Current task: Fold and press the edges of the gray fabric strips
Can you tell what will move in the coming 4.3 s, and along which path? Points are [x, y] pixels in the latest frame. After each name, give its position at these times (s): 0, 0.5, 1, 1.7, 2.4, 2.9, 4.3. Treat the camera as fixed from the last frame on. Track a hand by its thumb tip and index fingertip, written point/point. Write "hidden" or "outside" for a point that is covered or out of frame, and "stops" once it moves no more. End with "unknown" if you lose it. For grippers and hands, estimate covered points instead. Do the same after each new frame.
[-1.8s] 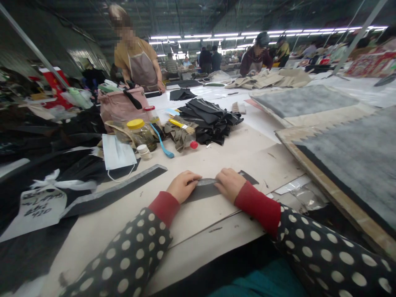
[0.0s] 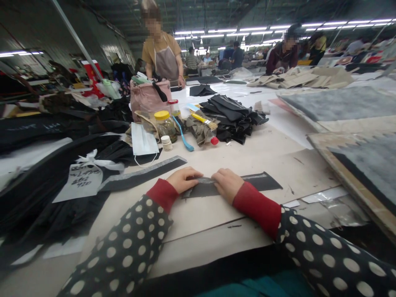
dark gray fabric strip: [229, 186] [232, 187] [233, 187] [234, 193] [218, 207] [221, 216] [223, 218]
left hand: [197, 182]/[202, 176] [195, 182]/[202, 182] [195, 185]/[199, 179] [194, 189]/[202, 174] [202, 180]/[206, 166] [199, 176]/[203, 172] [206, 182]/[206, 178]
right hand: [216, 184]/[212, 181] [210, 186]/[207, 188] [210, 187]/[203, 185] [227, 191]/[221, 186] [212, 183]/[204, 166] [212, 179]/[204, 172] [216, 180]/[212, 175]

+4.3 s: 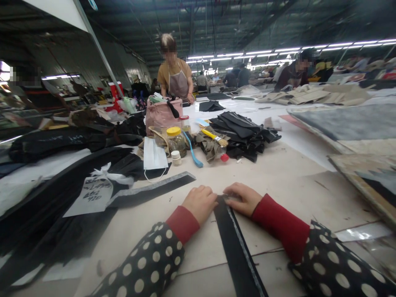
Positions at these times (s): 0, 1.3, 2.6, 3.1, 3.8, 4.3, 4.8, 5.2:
dark gray fabric strip: [237, 250] [236, 244] [255, 244] [259, 251] [257, 250] [255, 245] [252, 245] [257, 247]
left hand: [217, 204]/[217, 199] [222, 202]/[221, 202] [220, 190]/[224, 190] [223, 194]/[226, 198] [226, 196]/[226, 198] stops
right hand: [228, 202]/[224, 196] [227, 203]/[229, 203] [227, 204]/[224, 204] [228, 199]/[223, 207] [231, 196]/[227, 205] [228, 196]/[233, 209] [228, 200]/[232, 210] [228, 198]/[234, 208]

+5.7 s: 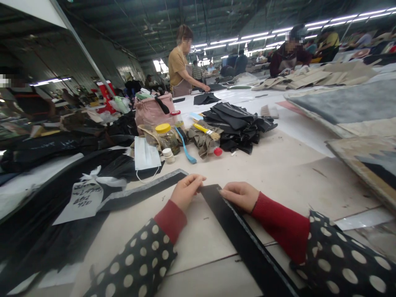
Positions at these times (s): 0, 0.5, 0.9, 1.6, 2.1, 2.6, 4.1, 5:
dark gray fabric strip: [244, 241] [236, 235] [208, 234] [220, 220] [202, 202] [192, 192] hidden hidden
left hand: [205, 178]/[206, 181] [206, 177]/[207, 186] [193, 170]/[194, 175] [219, 182]/[218, 180] [199, 172]/[196, 168] [173, 165]/[172, 160] [202, 189]/[207, 184] [168, 170]/[169, 165]
right hand: [219, 192]/[224, 199] [219, 186]/[220, 192] [209, 210]/[215, 217] [220, 199]/[225, 204] [214, 203]/[215, 206] [218, 199]/[220, 201] [190, 170]/[185, 164] [191, 178]/[191, 181]

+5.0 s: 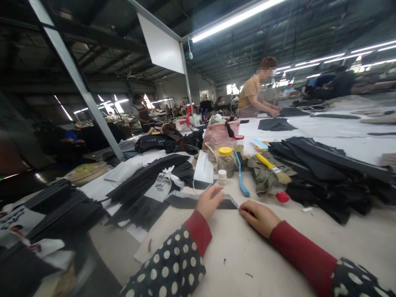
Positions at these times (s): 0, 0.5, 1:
tan cloth bag: [212, 156] [212, 153] [219, 137]
left hand: [222, 193]/[223, 188] [213, 147]/[212, 147] [217, 117]/[217, 117]

